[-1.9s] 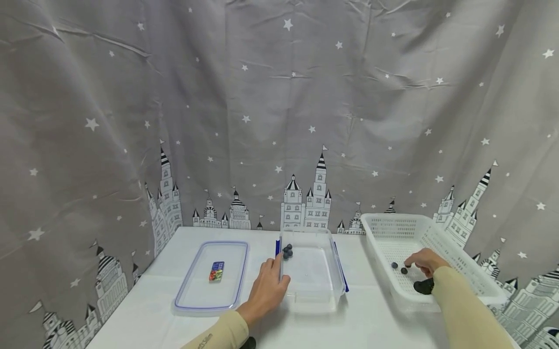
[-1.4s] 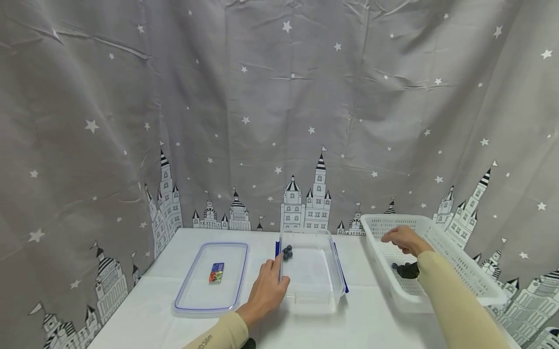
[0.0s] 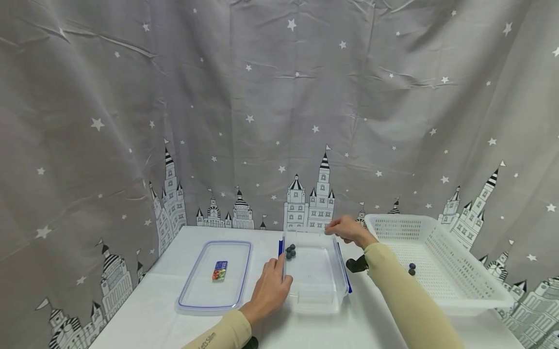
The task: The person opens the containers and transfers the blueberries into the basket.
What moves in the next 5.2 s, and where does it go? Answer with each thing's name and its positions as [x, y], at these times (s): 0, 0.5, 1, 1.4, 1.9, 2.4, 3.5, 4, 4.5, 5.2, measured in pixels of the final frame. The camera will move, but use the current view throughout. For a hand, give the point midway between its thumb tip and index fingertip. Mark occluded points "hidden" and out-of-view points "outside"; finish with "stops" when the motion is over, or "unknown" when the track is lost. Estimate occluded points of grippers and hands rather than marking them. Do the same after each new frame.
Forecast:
blueberry: [293, 253] [293, 253] [293, 253] [293, 253] [293, 253] [293, 253] [294, 253] [294, 254] [295, 252] [300, 241]
right hand: [314, 231] [302, 238] [295, 241] [288, 245] [287, 250] [287, 254] [285, 254] [284, 255] [285, 251] [290, 241]

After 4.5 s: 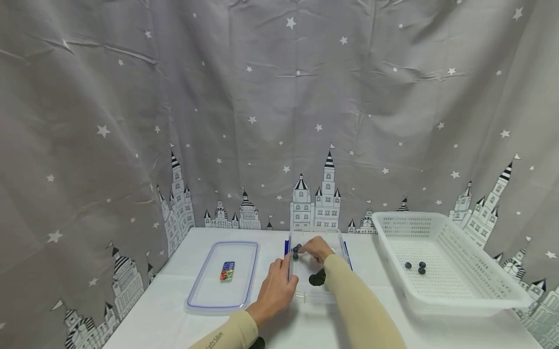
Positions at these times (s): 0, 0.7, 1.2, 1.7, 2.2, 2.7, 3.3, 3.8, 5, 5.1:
blueberry: [300, 252] [305, 241] [309, 237] [320, 231] [333, 226] [353, 223] [376, 225] [394, 233] [410, 260] [410, 260]
right hand: [291, 251] [295, 240] [300, 235] [310, 230] [324, 225] [343, 221] [366, 227] [384, 234] [407, 260] [407, 260]

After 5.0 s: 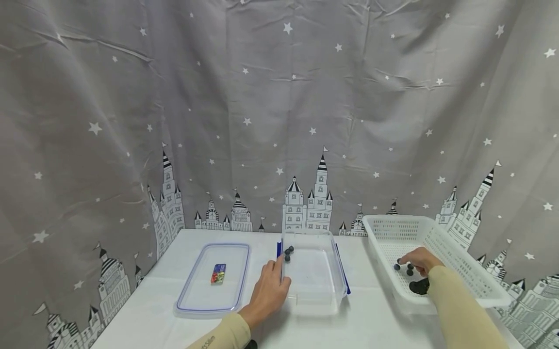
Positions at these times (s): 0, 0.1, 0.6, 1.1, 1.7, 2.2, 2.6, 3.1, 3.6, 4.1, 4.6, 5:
right hand: [396, 261] [397, 261] [382, 251] [360, 229] [338, 229] [321, 229] [308, 234] [292, 240] [283, 247] [281, 251] [281, 254] [282, 256]

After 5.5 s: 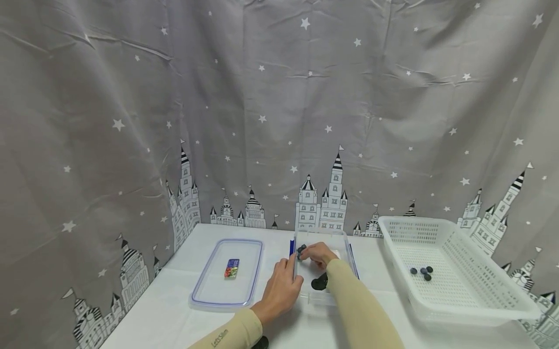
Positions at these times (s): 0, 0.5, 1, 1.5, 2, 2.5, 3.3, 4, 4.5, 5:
blueberry: [300, 257] [300, 258] [300, 256] [305, 249] [314, 241] [325, 231] [354, 224] [384, 225] [407, 236] [416, 251]
right hand: [290, 255] [291, 257] [292, 257] [296, 248] [304, 241] [315, 230] [345, 223] [374, 225] [396, 236] [410, 254]

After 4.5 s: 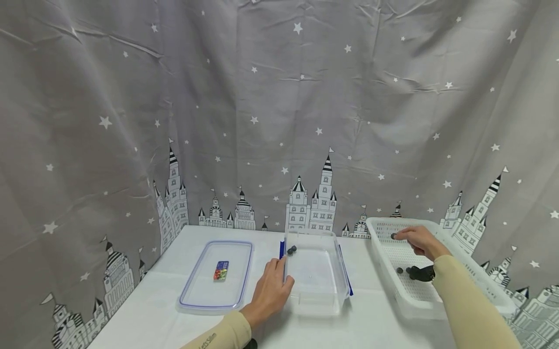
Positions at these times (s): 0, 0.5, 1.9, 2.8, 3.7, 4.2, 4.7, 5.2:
blueberry: [394, 236] [403, 250] [409, 270] hidden hidden [409, 270] stops
right hand: [384, 236] [397, 254] [405, 266] [362, 230] [321, 230] [303, 235] [296, 242] [293, 248]

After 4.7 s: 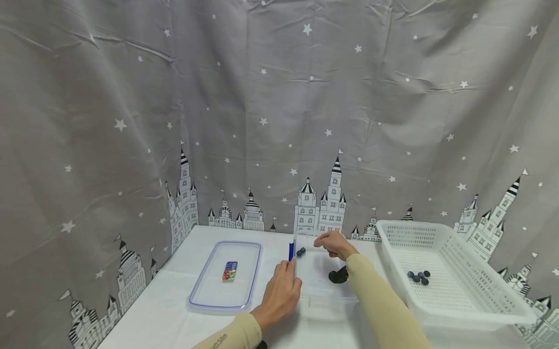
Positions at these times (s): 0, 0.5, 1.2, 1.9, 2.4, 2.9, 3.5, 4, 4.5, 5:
right hand: [304, 244] [301, 249] [298, 254] [298, 254] [298, 253] [297, 254] [296, 254] [295, 253] [296, 251] [301, 243]

